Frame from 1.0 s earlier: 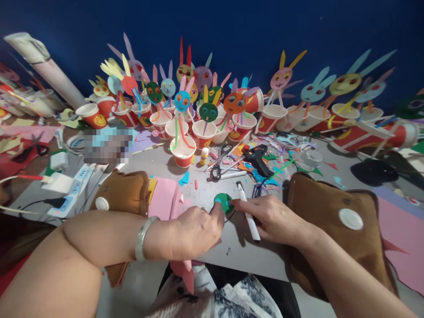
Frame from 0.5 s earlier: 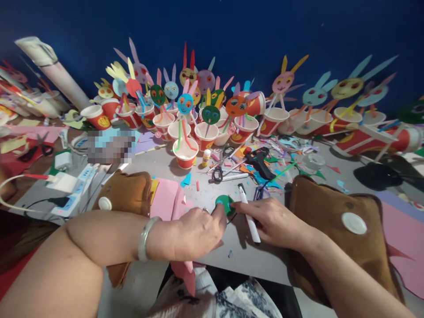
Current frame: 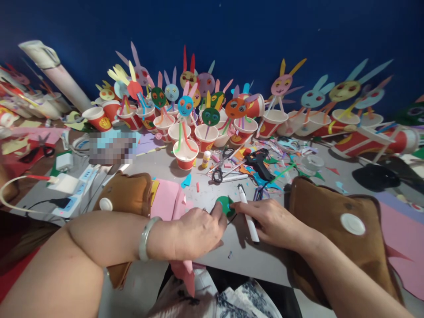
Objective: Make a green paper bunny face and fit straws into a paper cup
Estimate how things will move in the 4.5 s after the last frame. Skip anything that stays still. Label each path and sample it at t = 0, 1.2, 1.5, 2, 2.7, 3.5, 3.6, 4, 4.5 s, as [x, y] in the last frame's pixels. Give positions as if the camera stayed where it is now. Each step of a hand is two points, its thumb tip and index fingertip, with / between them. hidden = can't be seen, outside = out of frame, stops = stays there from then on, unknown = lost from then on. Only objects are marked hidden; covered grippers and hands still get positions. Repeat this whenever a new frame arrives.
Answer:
left hand: [224, 243]/[223, 215] [217, 251]/[221, 225] [223, 242]/[221, 218] [223, 242]/[222, 216] [223, 241]/[221, 217] [223, 240]/[222, 217] [224, 240]/[222, 217] [224, 240]/[222, 216] [223, 240]/[223, 213]

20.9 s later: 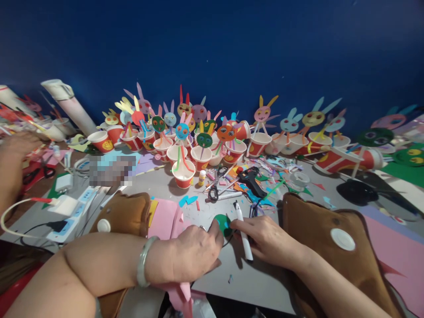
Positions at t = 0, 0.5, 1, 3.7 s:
left hand: [223, 259]/[218, 236] [222, 259]/[218, 235] [219, 260]/[217, 237] [210, 270]/[217, 237]
right hand: [239, 231]/[233, 232] [240, 232]/[232, 232] [239, 230]/[233, 227] [243, 242]/[235, 238]

